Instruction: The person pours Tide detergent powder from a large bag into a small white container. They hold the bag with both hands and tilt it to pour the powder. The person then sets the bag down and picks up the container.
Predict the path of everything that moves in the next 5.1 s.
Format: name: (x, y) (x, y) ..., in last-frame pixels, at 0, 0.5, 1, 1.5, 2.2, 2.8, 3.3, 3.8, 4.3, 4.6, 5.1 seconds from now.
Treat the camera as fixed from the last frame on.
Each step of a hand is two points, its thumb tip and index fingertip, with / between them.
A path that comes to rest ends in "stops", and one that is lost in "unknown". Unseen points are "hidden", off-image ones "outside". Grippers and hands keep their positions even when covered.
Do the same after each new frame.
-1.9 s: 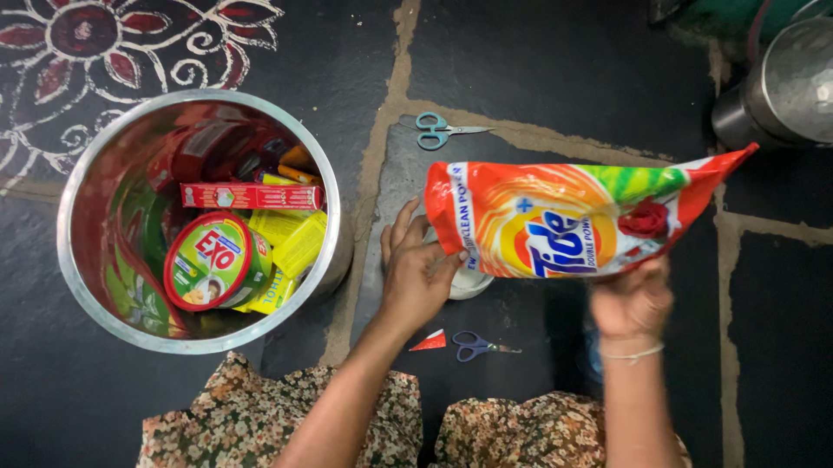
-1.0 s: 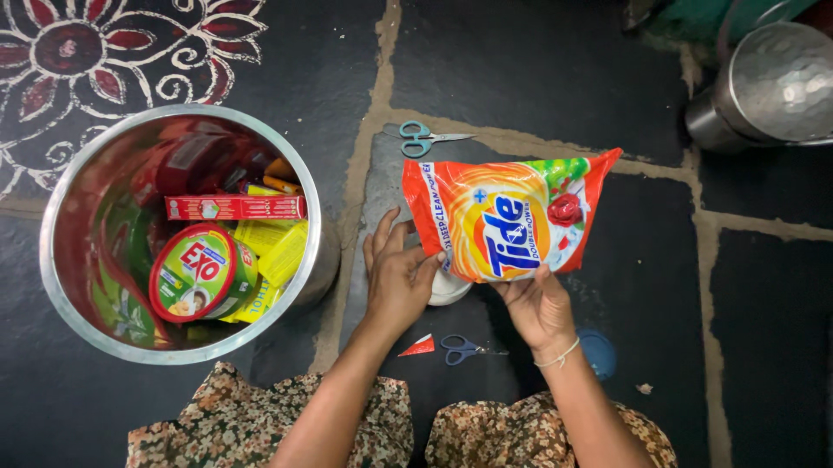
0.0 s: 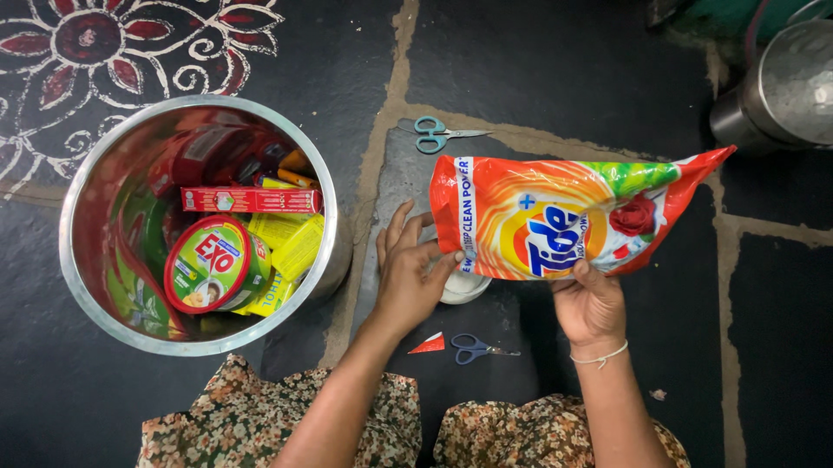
orange Tide detergent bag: (557, 216) (566, 218) (574, 222) (562, 223) (566, 223) (565, 224) (562, 226) (562, 224) (564, 223) (576, 219) (582, 211)
left hand: (461, 259)/(459, 249) (464, 262)/(459, 253) (469, 265)/(468, 252) (468, 267)/(469, 249) (467, 265)/(467, 248) (461, 262)/(458, 251) (462, 266)/(463, 249) (462, 266)/(460, 253) (456, 262)/(453, 250) (450, 268)/(445, 239) (479, 314)/(462, 234)
right hand: (578, 265)/(588, 225) (586, 269)/(603, 219) (590, 266)/(604, 227) (581, 267)/(599, 224) (586, 267)/(601, 227) (586, 269)/(601, 226) (582, 269)/(599, 227) (583, 268)/(601, 226) (588, 268)/(601, 228) (594, 266)/(603, 223) (604, 257)/(594, 221)

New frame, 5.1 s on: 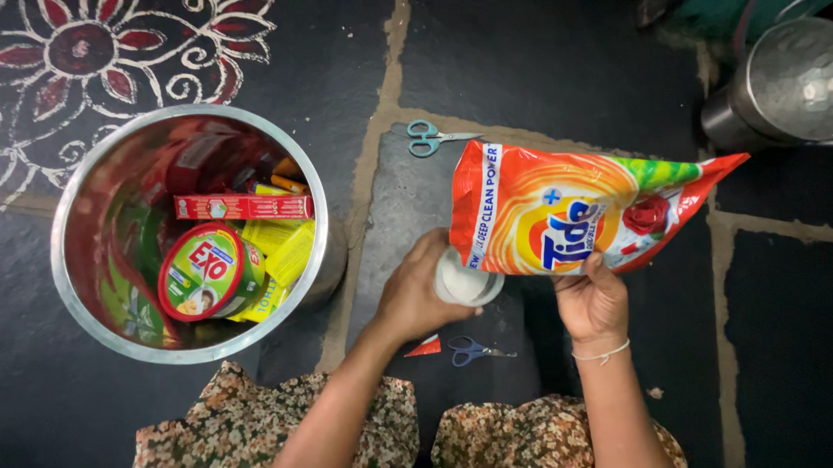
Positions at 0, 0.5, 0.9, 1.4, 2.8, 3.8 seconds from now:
orange Tide detergent bag: (575, 211) (581, 214) (576, 224) (572, 226) (590, 201) (565, 207)
small white container: (469, 276) (451, 265) stops
left hand: (474, 315)/(455, 235) (455, 279)/(443, 216) (448, 259)/(448, 249) (448, 257)/(446, 246) (438, 333)/(403, 243) (458, 317)/(400, 236)
right hand: (597, 257)/(588, 221) (601, 259)/(599, 220) (595, 267)/(606, 224) (592, 265)/(607, 225) (610, 262)/(612, 221) (593, 259)/(583, 229)

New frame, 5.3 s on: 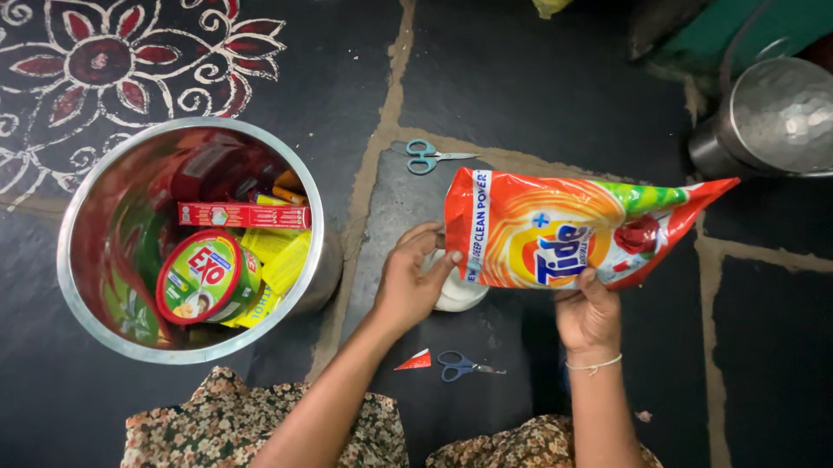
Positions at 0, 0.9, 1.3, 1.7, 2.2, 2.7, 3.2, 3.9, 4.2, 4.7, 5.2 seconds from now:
orange Tide detergent bag: (565, 229) (568, 233) (573, 234) (583, 230) (580, 231) (579, 228) (574, 229) (571, 227) (561, 225) (576, 224) (579, 224)
left hand: (459, 258)/(458, 243) (466, 267)/(465, 250) (465, 265)/(464, 249) (464, 264)/(464, 253) (459, 260)/(459, 250) (462, 259)/(461, 250) (456, 258)/(456, 248) (454, 256)/(454, 245) (450, 257)/(450, 246) (453, 255)/(451, 245) (469, 316)/(456, 230)

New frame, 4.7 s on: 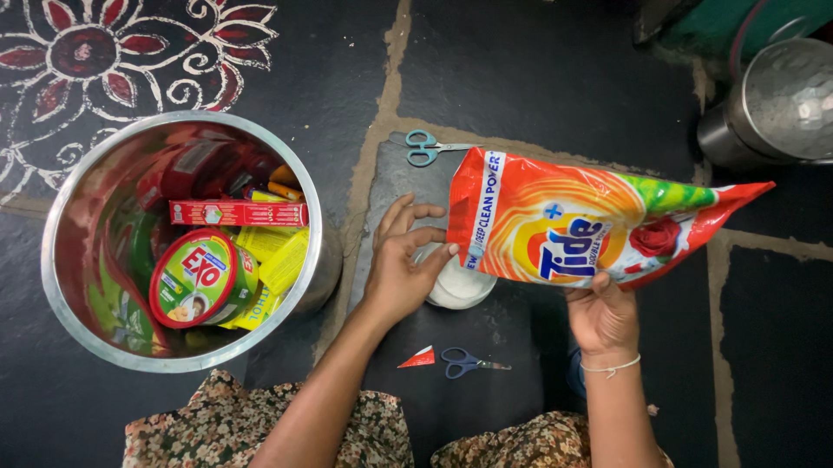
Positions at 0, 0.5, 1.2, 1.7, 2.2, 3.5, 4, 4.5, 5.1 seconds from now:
orange Tide detergent bag: (581, 218) (583, 218) (587, 223) (595, 216) (585, 224) (575, 230) (563, 218) (534, 214) (556, 224)
left hand: (454, 254)/(451, 243) (471, 316)/(456, 226) (472, 315)/(457, 225) (482, 311)/(456, 229) (477, 302)/(449, 225) (458, 256)/(455, 248) (451, 338)/(417, 238) (433, 389)/(405, 282) (438, 382)/(409, 274)
right hand: (599, 274)/(606, 232) (608, 271)/(604, 231) (609, 274)/(612, 232) (622, 271)/(608, 233) (613, 273)/(607, 235) (599, 278)/(608, 234) (596, 259)/(579, 234) (566, 261)/(545, 249) (576, 271)/(552, 257)

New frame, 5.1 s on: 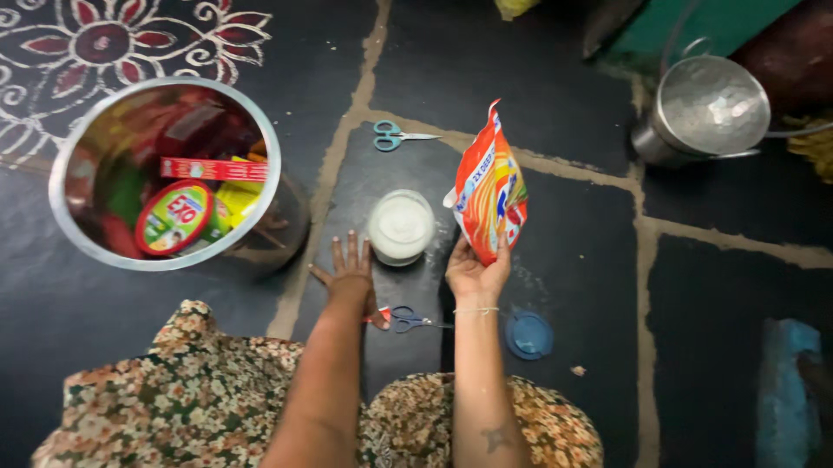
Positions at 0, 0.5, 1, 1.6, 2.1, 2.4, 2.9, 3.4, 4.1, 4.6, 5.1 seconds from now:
orange Tide detergent bag: (491, 192) (548, 197) (552, 186) (550, 180) (555, 177) (562, 179) (564, 177) (564, 173) (565, 172) (558, 175) (537, 165)
small white container: (400, 227) (400, 227) (406, 212) (400, 191) (403, 191) (405, 201) (405, 196) (415, 202) (414, 201) (405, 198) (418, 222)
left hand: (385, 330)/(366, 237) (398, 316)/(364, 239) (424, 250)/(384, 177) (420, 214)/(385, 164) (423, 211)/(386, 164) (425, 223)/(388, 174) (425, 218)/(388, 171) (432, 228)/(401, 174) (433, 225)/(396, 180) (424, 221)/(387, 175) (406, 244)/(397, 188)
right hand: (507, 232)/(489, 222) (571, 245)/(550, 234) (567, 229)/(552, 218) (566, 217)/(552, 209) (571, 218)/(559, 209) (578, 217)/(563, 206) (579, 218)/(562, 206) (579, 214)/(566, 202) (581, 213)/(569, 203) (576, 216)/(563, 206) (566, 208)/(552, 191)

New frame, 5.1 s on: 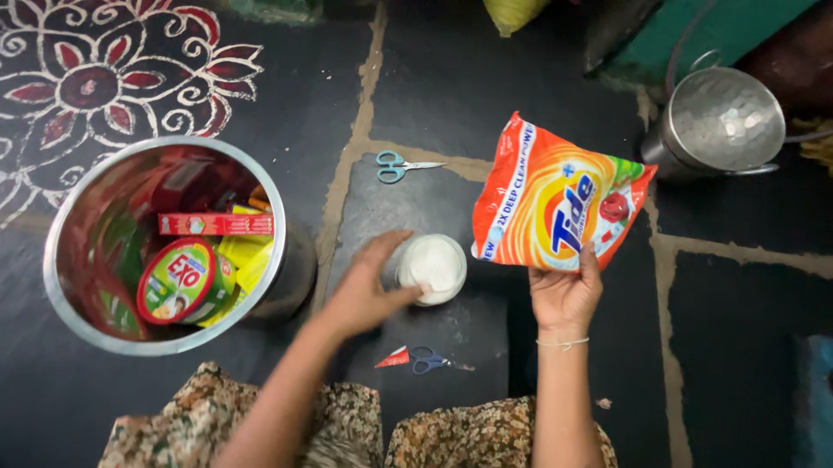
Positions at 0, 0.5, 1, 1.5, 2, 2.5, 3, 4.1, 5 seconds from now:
orange Tide detergent bag: (557, 198) (534, 195) (516, 204) (511, 208) (510, 207) (510, 206) (515, 203) (515, 217) (512, 218)
left hand: (423, 292)/(410, 231) (454, 261)/(443, 243) (441, 250)/(440, 233) stops
right hand: (591, 246)/(574, 224) (574, 226)/(562, 206) (549, 237)/(574, 199) (543, 240)/(567, 202) (541, 241)/(566, 205) (544, 239)/(567, 202) (550, 233)/(562, 208) (545, 248)/(572, 206) (545, 250)/(565, 212)

